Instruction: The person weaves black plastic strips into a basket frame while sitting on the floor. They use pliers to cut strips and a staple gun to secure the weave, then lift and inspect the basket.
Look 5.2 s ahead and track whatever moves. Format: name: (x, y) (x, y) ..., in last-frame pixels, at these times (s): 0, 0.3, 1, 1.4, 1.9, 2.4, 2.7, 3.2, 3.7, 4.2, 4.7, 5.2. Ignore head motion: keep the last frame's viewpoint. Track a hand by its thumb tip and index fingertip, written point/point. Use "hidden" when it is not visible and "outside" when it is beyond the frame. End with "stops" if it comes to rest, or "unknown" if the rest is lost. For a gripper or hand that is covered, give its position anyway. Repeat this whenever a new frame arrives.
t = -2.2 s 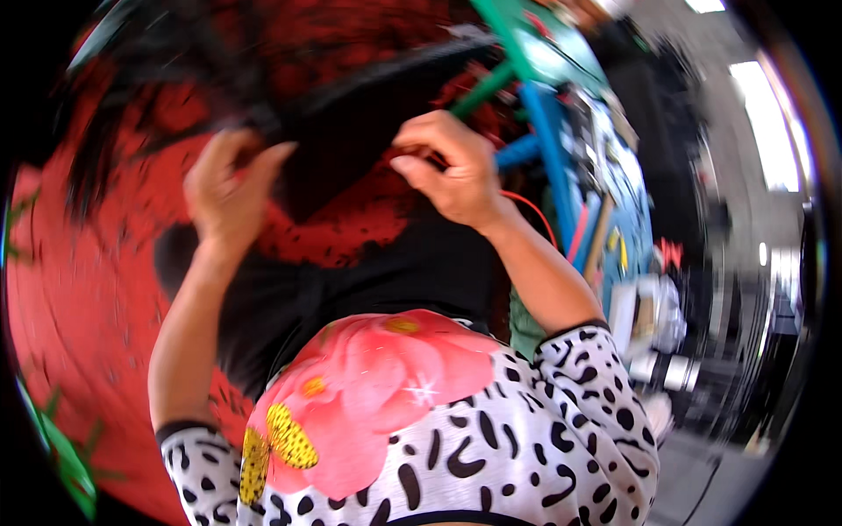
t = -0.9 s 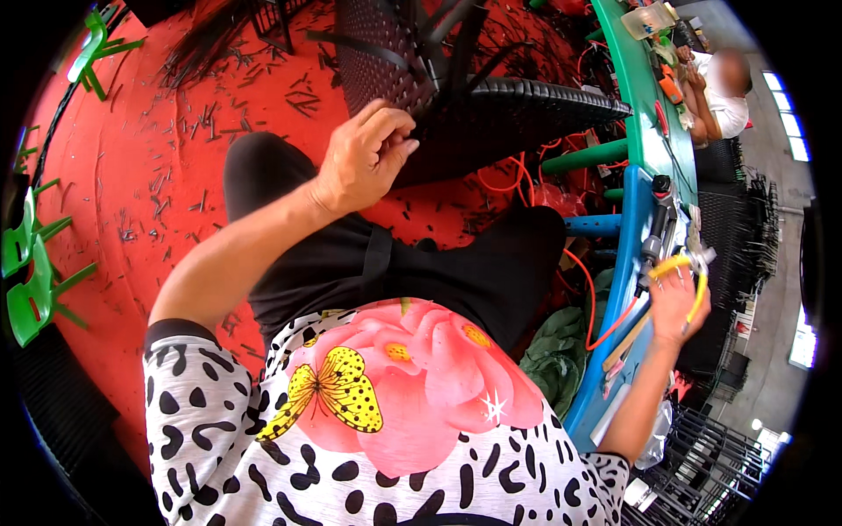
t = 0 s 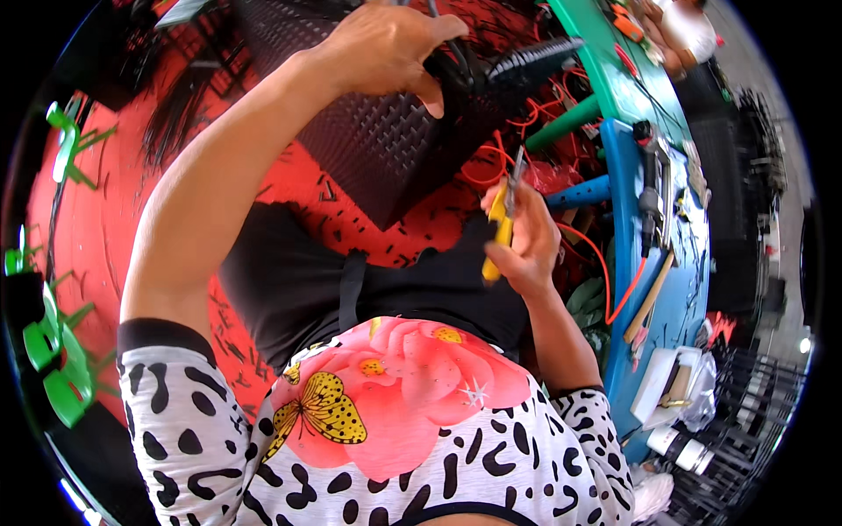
black woven basket frame: (382, 118) (408, 105) (404, 105) (405, 103) (396, 101) (402, 101) (407, 105) (424, 125) (454, 108) (377, 116) (410, 147) (390, 139)
yellow-handled cutting pliers: (504, 217) (550, 135) (555, 95) (540, 78) (535, 68) (539, 96) (638, 204) (664, 295) (666, 303) stops
black plastic weaving strip: hidden hidden hidden hidden hidden hidden hidden hidden hidden (391, 107) (427, 94) (442, 168)
left hand: (428, 104)/(443, 32) (494, 75)/(476, 12) (497, 66)/(471, 0) (498, 56)/outside (500, 51)/outside (502, 55)/outside (495, 62)/outside (503, 110)/(510, 38) (405, 138)/(470, 38) (324, 178)/(339, 115) (409, 127)/(416, 50) (376, 147)/(366, 122)
right hand: (481, 243)/(502, 181) (485, 157)/(533, 133) (486, 112)/(538, 100) (486, 98)/(537, 89) (485, 87)/(530, 81) (495, 103)/(529, 101) (626, 191)/(644, 191) (677, 266)/(693, 275) (524, 126)/(541, 59) (396, 144)/(403, 106) (411, 129)/(423, 120) (425, 164)/(431, 161)

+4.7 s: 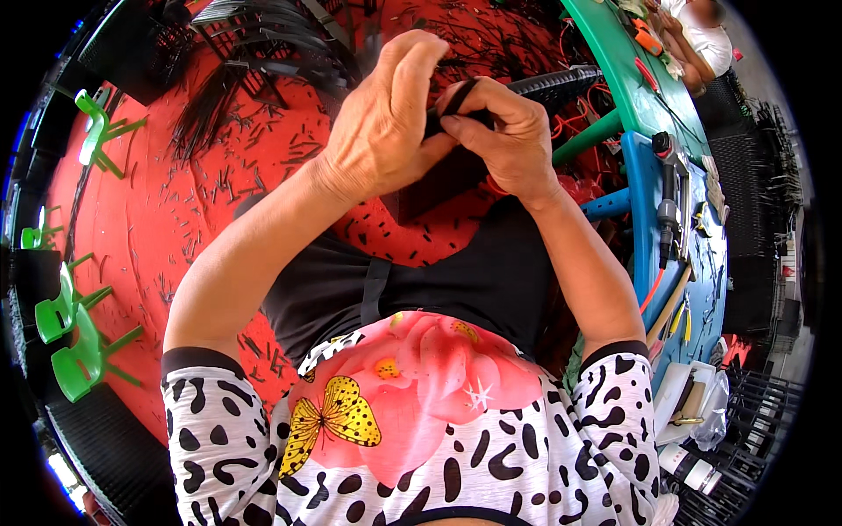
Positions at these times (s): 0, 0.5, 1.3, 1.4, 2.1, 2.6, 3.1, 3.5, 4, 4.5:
black woven basket frame: (441, 145) (423, 137) (432, 145) (434, 145) (452, 126) (443, 134) (433, 139) (433, 119) (442, 126) (445, 152)
black plastic weaving strip: (458, 97) (470, 166) (474, 146) (474, 147) (461, 193) (447, 159) (443, 137) (484, 83) (478, 73) (472, 89)
left hand: (440, 127)/(449, 55) (408, 145)/(401, 119) (410, 145)/(414, 108) (409, 146)/(417, 109) (426, 200)/(444, 181) (410, 136)/(412, 122) (412, 131)/(411, 116) (422, 129)/(419, 111) (425, 128)/(423, 103) (422, 169)/(421, 146)
right hand: (442, 129)/(453, 121) (454, 162)/(460, 158) (457, 145)/(461, 137) (459, 147)/(463, 137) (440, 185)/(455, 179) (447, 180)/(462, 174) (452, 152)/(463, 147) (457, 90)/(472, 126) (447, 87)/(480, 124) (426, 116)/(461, 158)

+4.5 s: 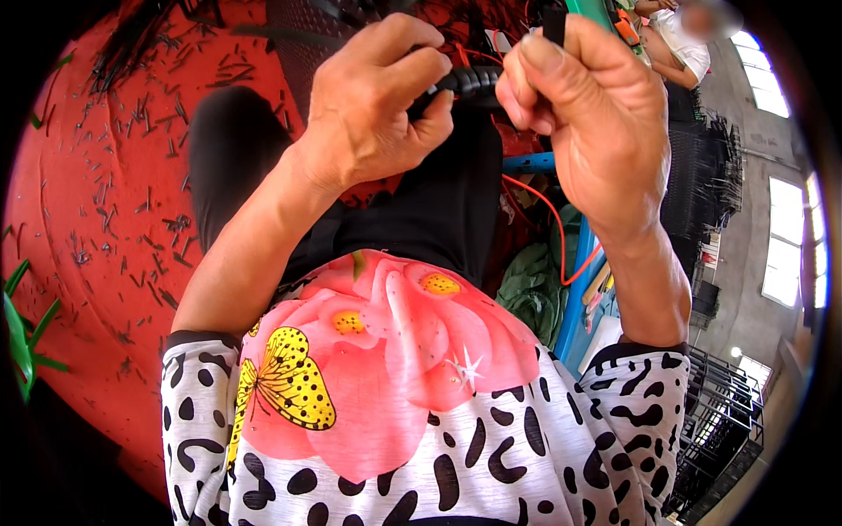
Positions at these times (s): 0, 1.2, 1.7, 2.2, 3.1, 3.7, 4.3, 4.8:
black woven basket frame: (467, 79) (464, 75) (445, 83) (448, 71) (433, 82) (434, 74) (407, 88) (401, 93)
black plastic weaving strip: (554, 29) hidden hidden hidden (554, 23) (536, 104) (429, 89) (416, 84)
left hand: (430, 92)/(443, 66) (425, 75)/(456, 38) (404, 87)/(446, 51) (428, 76)/(454, 38) (403, 85)/(440, 27) (397, 101)/(419, 65) (393, 72)/(361, 81) (386, 68)/(353, 64)
right hand: (536, 37)/(548, 94) (406, 0)/(424, 8) (405, 21)/(418, 17) (390, 20)/(408, 19) (544, 22)/(514, 53) (531, 116)/(498, 147) (483, 85)/(477, 118) (482, 67)/(478, 101)

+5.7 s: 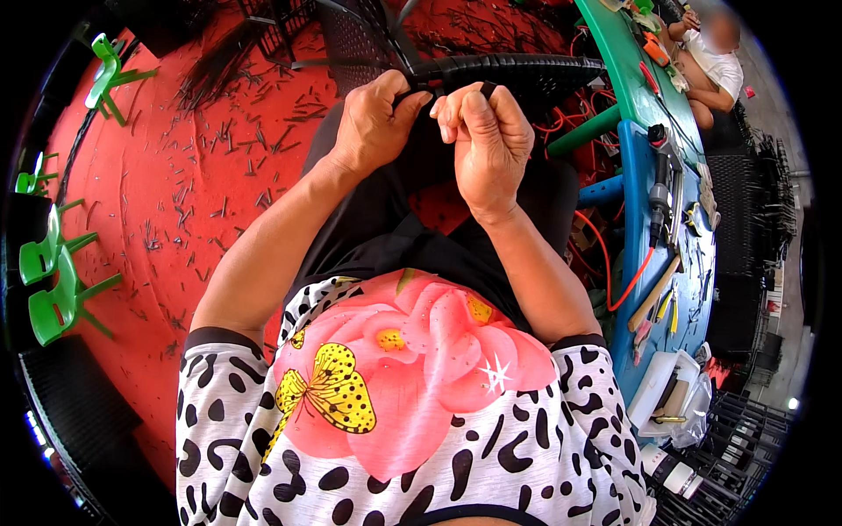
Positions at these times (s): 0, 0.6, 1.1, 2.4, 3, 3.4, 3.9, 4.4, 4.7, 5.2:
black woven basket frame: (428, 79) (371, 53) (450, 71) (410, 36) (390, 30) (389, 19) (398, 24) (421, 37) (430, 54) (433, 59)
black plastic weaving strip: (484, 91) hidden hidden (418, 2) outside (445, 3) (439, 29) (433, 41) (423, 47) (423, 57)
left hand: (425, 99)/(400, 103) (418, 92)/(405, 102) (442, 58)/(437, 39) (427, 75)/(413, 38) (426, 87)/(411, 28) (430, 83)/(408, 20) (432, 77)/(436, 33) (425, 73)/(428, 41) (423, 79)/(427, 45) (419, 84)/(421, 53)
right hand: (469, 92)/(475, 126) (354, 69)/(393, 72) outside outside (403, 9)/outside (428, 26)/outside (433, 30)/(445, 14) (442, 34)/(430, 32) (441, 42)/(438, 37) (439, 54)/(420, 61)

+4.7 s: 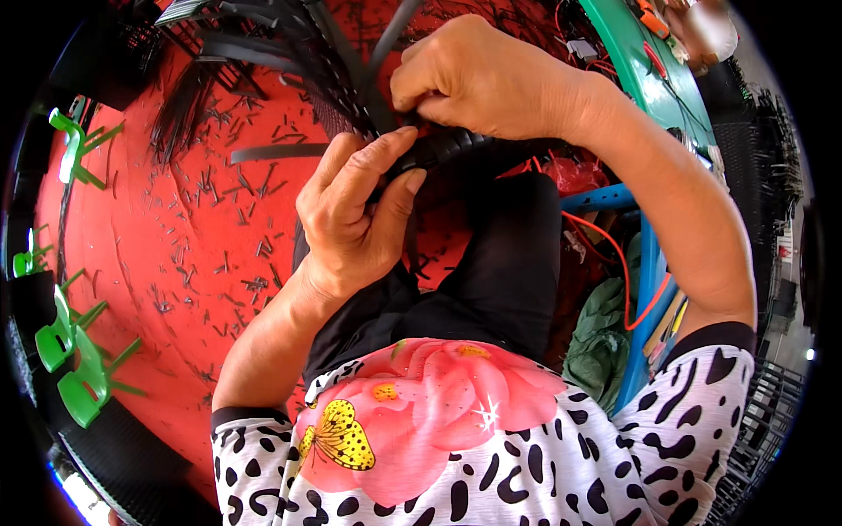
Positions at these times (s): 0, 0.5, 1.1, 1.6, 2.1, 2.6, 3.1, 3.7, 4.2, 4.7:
black woven basket frame: (414, 138) (420, 147) (425, 150) (422, 154) (409, 159) (418, 144) (419, 168) (431, 189) (445, 202) (467, 179)
black plastic weaving strip: (401, 121) (405, 139) (409, 138) (404, 145) (406, 168) (418, 172) (417, 175) hidden hidden hidden
left hand: (410, 172)/(408, 130) (406, 186)/(402, 145) (408, 182)/(401, 144) (409, 186)/(399, 147) (400, 186)/(403, 143) (403, 162)/(410, 127) (404, 149)/(402, 119) (396, 136)/(403, 107) (397, 149)/(393, 127) (424, 123)/(414, 93)
right hand: (426, 110)/(419, 100) (426, 133)/(401, 142) (417, 131)/(393, 137) (425, 156)/(398, 160) (436, 188)/(436, 150) (434, 191)/(446, 191) (433, 189)/(437, 199) (422, 142)/(430, 139) (420, 114)/(421, 104) (428, 84)/(423, 74)

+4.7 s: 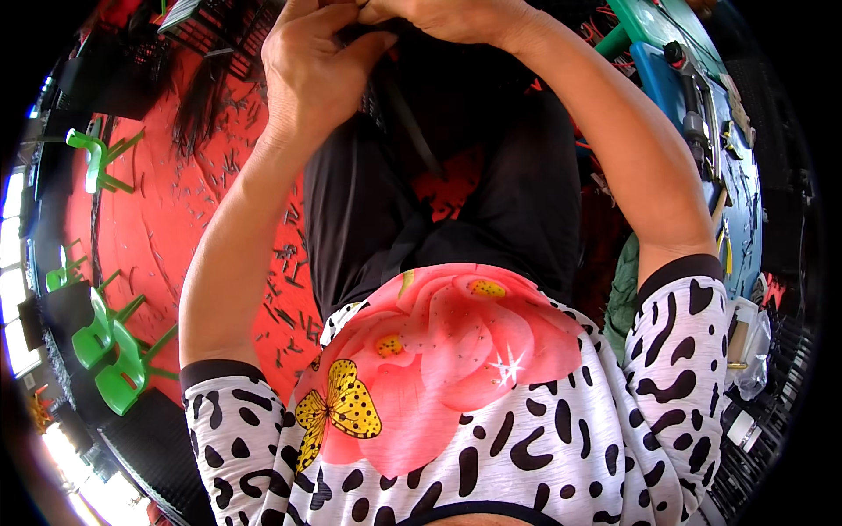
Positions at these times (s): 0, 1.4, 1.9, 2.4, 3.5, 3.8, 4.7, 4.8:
black woven basket frame: (434, 79) (460, 19) (442, 55) (436, 54) (431, 40) stops
grey pneumatic staple gun: (692, 105) (687, 81) (715, 77) (433, 159) (439, 149) (450, 146) (458, 148) (462, 149)
black plastic weaving strip: hidden outside outside (361, 6) (356, 19) stops
left hand: (380, 38)/(364, 15) outside outside (366, 15)/(351, 16) (361, 28)/(350, 28) (357, 30)/(352, 33) (359, 37)/(352, 38) (360, 36)/(352, 38)
right hand: (372, 4)/outside (682, 94)/(694, 100) (636, 55)/(652, 42) (449, 220)/(476, 141) (439, 219)/(441, 162) (446, 220)/(449, 167) (456, 228)/(456, 182) (457, 229)/(457, 186)

